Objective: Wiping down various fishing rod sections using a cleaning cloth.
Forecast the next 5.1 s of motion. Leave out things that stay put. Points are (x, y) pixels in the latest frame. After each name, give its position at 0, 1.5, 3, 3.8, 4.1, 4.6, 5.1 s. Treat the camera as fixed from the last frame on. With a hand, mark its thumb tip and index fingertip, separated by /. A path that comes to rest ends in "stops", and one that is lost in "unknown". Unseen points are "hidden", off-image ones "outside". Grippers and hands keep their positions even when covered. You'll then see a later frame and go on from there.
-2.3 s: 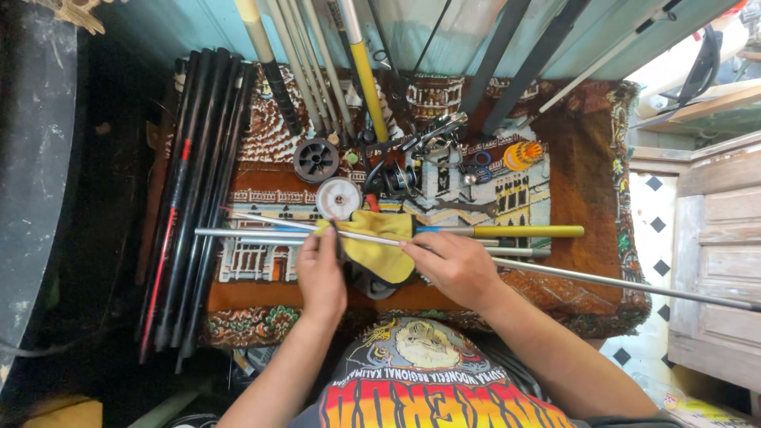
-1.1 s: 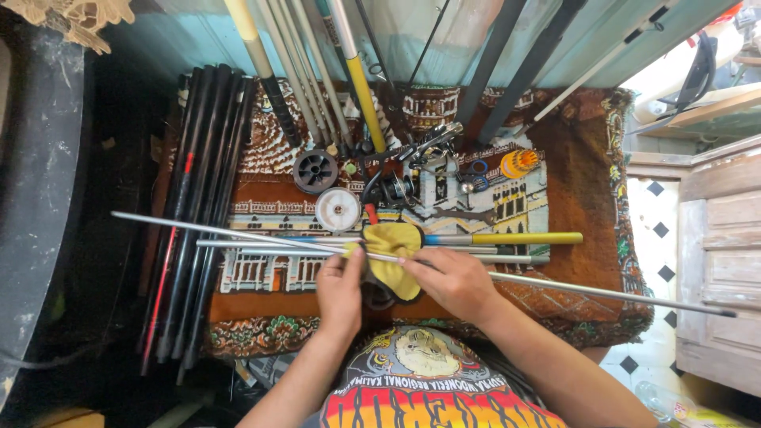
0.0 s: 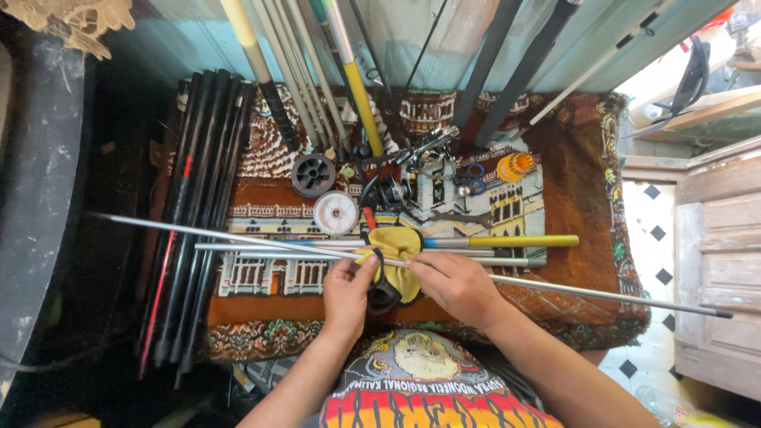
silver telescopic fishing rod section: (414, 264) (440, 268) (501, 278) (510, 281) (523, 279) stops
left hand: (379, 256)/(377, 247) (365, 248)/(366, 261) (377, 251)/(381, 258) (377, 249)/(379, 259) (354, 245)/(360, 251) (350, 247)/(354, 252) (342, 249)/(348, 247)
right hand: (417, 271)/(407, 264) (416, 277)/(405, 262) (396, 267)/(386, 258) (407, 269)/(395, 260) (417, 268)/(405, 259) (411, 270)/(401, 261) (408, 269)/(396, 261)

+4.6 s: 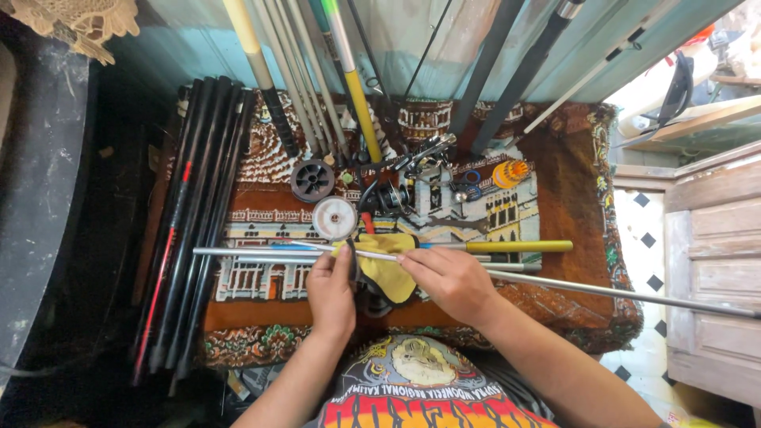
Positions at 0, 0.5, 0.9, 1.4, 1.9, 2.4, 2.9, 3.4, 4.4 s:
silver telescopic fishing rod section: (521, 278) (523, 273) (553, 278) (554, 279) (561, 273) (564, 265) (557, 265) (548, 269) (410, 256)
yellow and grey cleaning cloth: (382, 267) (375, 265) (392, 262) (395, 266) (396, 267) (398, 273) (394, 272) (384, 267) (381, 260)
left hand: (349, 244)/(353, 250) (340, 247)/(346, 245) (385, 252)/(388, 262) (382, 260)/(392, 262) (393, 262)/(385, 224) (392, 264)/(378, 232) (388, 263)/(389, 245) (363, 248)/(368, 237) (361, 246)/(362, 244)
right hand: (409, 267)/(399, 258) (406, 265)/(394, 257) (396, 269)/(389, 262) (399, 259)/(385, 251) (400, 246)/(388, 239) (391, 247)/(385, 239) (394, 251)/(389, 250) (394, 254)/(394, 243) (402, 263)/(398, 249)

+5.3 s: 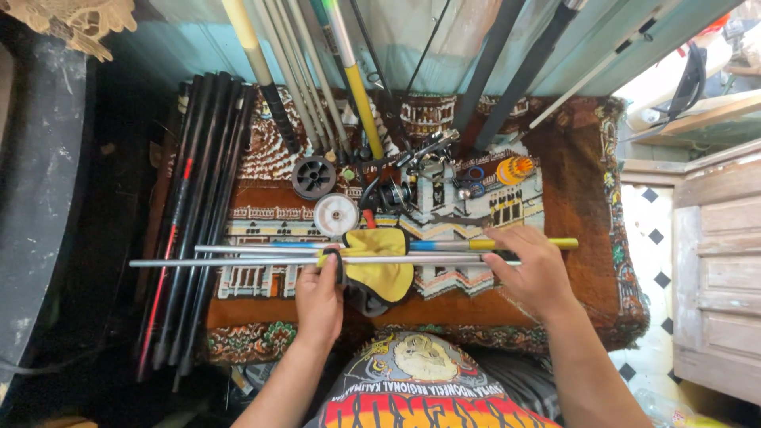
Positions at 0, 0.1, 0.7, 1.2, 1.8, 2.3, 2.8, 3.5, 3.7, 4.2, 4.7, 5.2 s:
silver telescopic fishing rod section: (325, 260) (323, 258) (274, 256) (285, 266) (292, 262) (311, 256) (316, 253) (425, 263) (440, 261) (506, 272) (555, 294) (545, 269)
yellow and grey cleaning cloth: (375, 267) (379, 267) (413, 269) (414, 266) (409, 266) (404, 263) (398, 264) (404, 264) (395, 268) (394, 269) (397, 276) (390, 269)
left hand: (337, 255)/(339, 248) (344, 255)/(346, 246) (425, 284)/(422, 264) (417, 274)/(413, 259) (410, 269)/(406, 256) (400, 261)/(396, 248) (391, 259)/(388, 246) (400, 254)/(396, 242) (377, 252)/(376, 242) (369, 250)/(369, 244) (394, 256)/(393, 251) (360, 247)/(360, 231)
right hand: (480, 255)/(481, 235) (478, 255)/(471, 252) (441, 263)/(431, 252) (445, 264)/(437, 290) (435, 271)/(434, 280) (446, 263)/(450, 269) (463, 267)/(476, 263) (415, 267)/(418, 257) (435, 267)/(432, 258) (424, 265)/(404, 252) (410, 270)/(381, 250) (423, 256)/(399, 242)

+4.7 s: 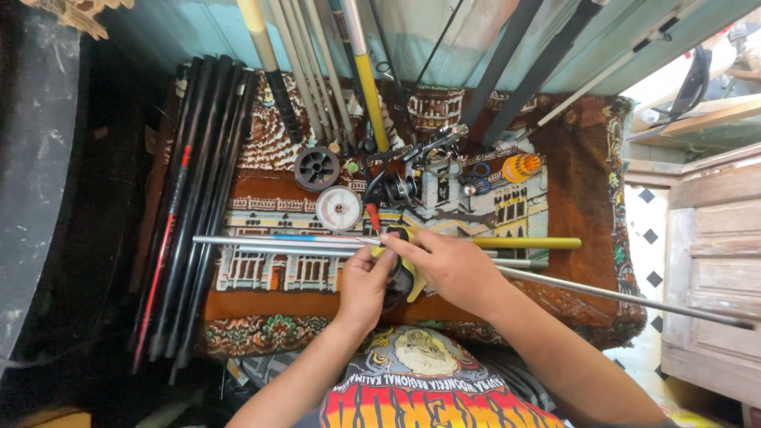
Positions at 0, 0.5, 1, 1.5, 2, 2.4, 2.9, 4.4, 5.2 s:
silver telescopic fishing rod section: (561, 284) (552, 259) (583, 271) (587, 300) (579, 344) (581, 374) (560, 362) (521, 340) (507, 344)
yellow and grey cleaning cloth: (401, 264) (394, 257) (405, 257) (409, 264) (396, 281) (403, 284) (390, 293) (391, 288) (390, 286)
left hand: (397, 244)/(397, 239) (363, 234)/(363, 217) (393, 248)/(394, 246) (392, 263)/(394, 262) (367, 277)/(361, 253) (384, 294)/(388, 278) (352, 293)/(356, 291) (355, 290)/(356, 297) (367, 301)/(368, 306)
right hand: (415, 258)/(386, 237) (429, 244)/(405, 229) (420, 260)/(398, 243) (421, 280)/(395, 270) (435, 303)/(412, 290) (425, 326)/(404, 317) (422, 329)/(401, 321) (420, 324)/(399, 317) (415, 333)/(393, 324)

